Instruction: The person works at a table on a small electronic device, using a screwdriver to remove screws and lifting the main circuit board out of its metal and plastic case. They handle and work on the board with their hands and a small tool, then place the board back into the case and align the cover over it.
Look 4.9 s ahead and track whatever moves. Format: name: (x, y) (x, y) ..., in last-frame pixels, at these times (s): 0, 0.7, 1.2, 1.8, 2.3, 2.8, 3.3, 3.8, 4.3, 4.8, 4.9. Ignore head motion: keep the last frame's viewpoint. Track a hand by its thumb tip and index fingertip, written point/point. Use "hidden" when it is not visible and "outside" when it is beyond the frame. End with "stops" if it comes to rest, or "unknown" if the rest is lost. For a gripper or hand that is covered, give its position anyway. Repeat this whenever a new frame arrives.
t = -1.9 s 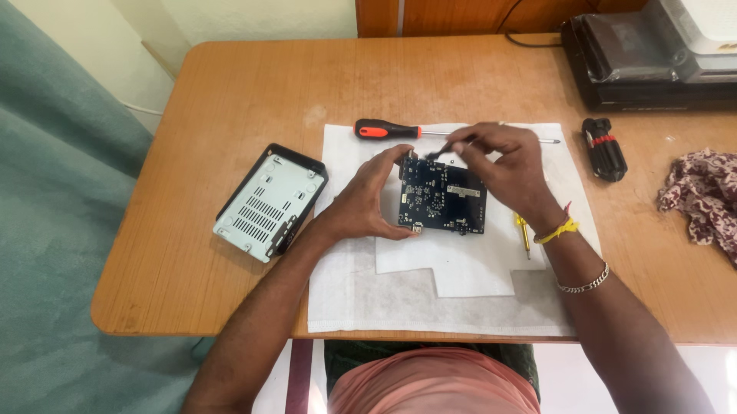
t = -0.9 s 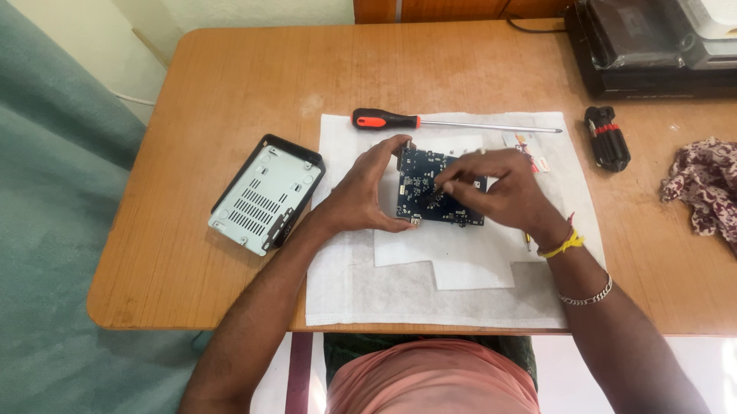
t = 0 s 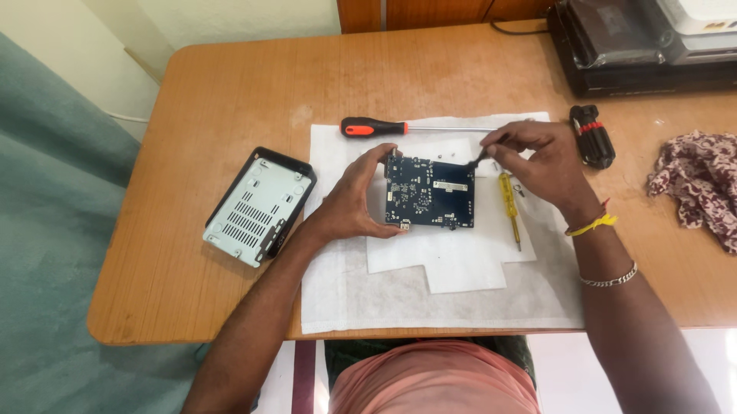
dark blue circuit board: (430, 193) (430, 193) (430, 194) (431, 193) (426, 169) (433, 160) (439, 170) (435, 176) stops
small black brush: (487, 151) (511, 126) (477, 141) (482, 145) stops
left hand: (402, 235)/(392, 146) (403, 236)/(393, 147) (402, 241)/(394, 151) (401, 237)/(391, 150) (401, 200)/(380, 144) (399, 186)/(392, 177) (397, 199)/(391, 173) (387, 182)/(383, 178) stops
right hand: (490, 150)/(484, 145) (519, 121)/(521, 111) (487, 144)/(491, 136) (477, 235)/(459, 158) (472, 197)/(470, 133) (497, 136)/(470, 161) (497, 137)/(476, 177) (487, 145)/(474, 182) (490, 153)/(475, 160) (484, 180)/(483, 172) (483, 177)/(483, 174)

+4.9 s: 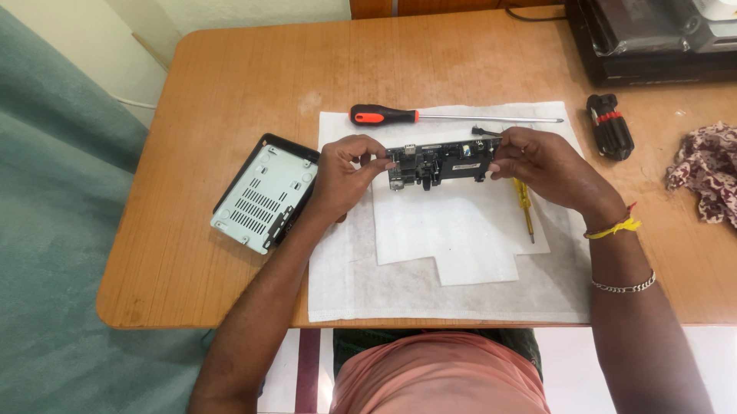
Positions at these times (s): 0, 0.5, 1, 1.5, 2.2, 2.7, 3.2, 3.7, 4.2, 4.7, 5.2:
dark blue circuit board: (441, 162) (437, 155) (438, 199) (438, 209) stops
vented metal plate: (264, 197) (264, 197) (264, 197) (264, 197) (276, 194) (263, 189) (313, 146) (481, 121) (475, 135) (439, 120) (383, 83)
left hand: (393, 165)/(386, 163) (387, 149)/(383, 147) (393, 186)/(387, 175) (395, 197)/(388, 183) (276, 171)/(253, 164) (297, 209)/(276, 211) (336, 210)/(332, 212) (439, 182)/(414, 117) (405, 158)/(413, 143) (384, 137)/(390, 125) (350, 122)/(353, 115)
right hand: (493, 166)/(493, 163) (492, 156)/(491, 157) (491, 189)/(489, 198) (485, 195)/(492, 209) (481, 163)/(486, 166) (482, 161)/(485, 161) (486, 149)/(476, 158) (512, 127)/(506, 119) (505, 135)/(501, 131) (492, 146)/(501, 136) (469, 211)/(459, 180)

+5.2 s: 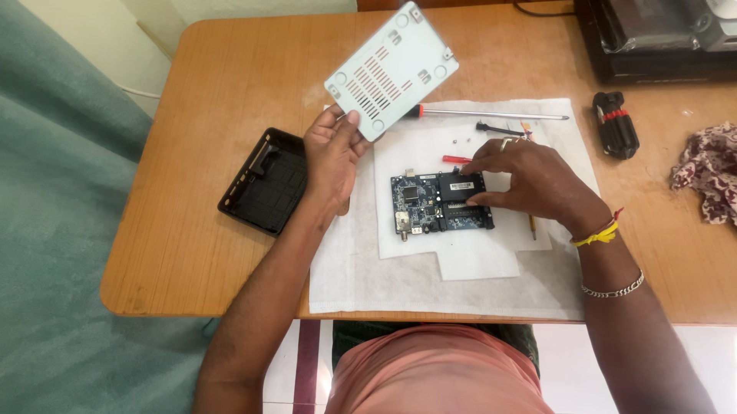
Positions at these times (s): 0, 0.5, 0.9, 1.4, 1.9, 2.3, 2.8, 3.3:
dark blue circuit board: (441, 204) (441, 204) (441, 204) (441, 204) (441, 204) (443, 200) (483, 142) (463, 150)
vented metal plate: (390, 71) (400, 80) (405, 87) (401, 86) (401, 86) (395, 86) (420, 123) (439, 166)
left hand: (356, 111)/(359, 104) (363, 118)/(368, 103) (366, 118)/(373, 107) (364, 116)/(371, 104) (364, 116)/(371, 104) (359, 115)/(366, 104) (377, 137)/(387, 130) (398, 166)/(408, 161)
right hand: (475, 204)/(466, 172) (470, 204)/(463, 174) (470, 202)/(460, 173) (470, 205)/(457, 168) (468, 204)/(452, 176) (471, 200)/(450, 170) (517, 150)/(513, 109) (492, 159)/(487, 125)

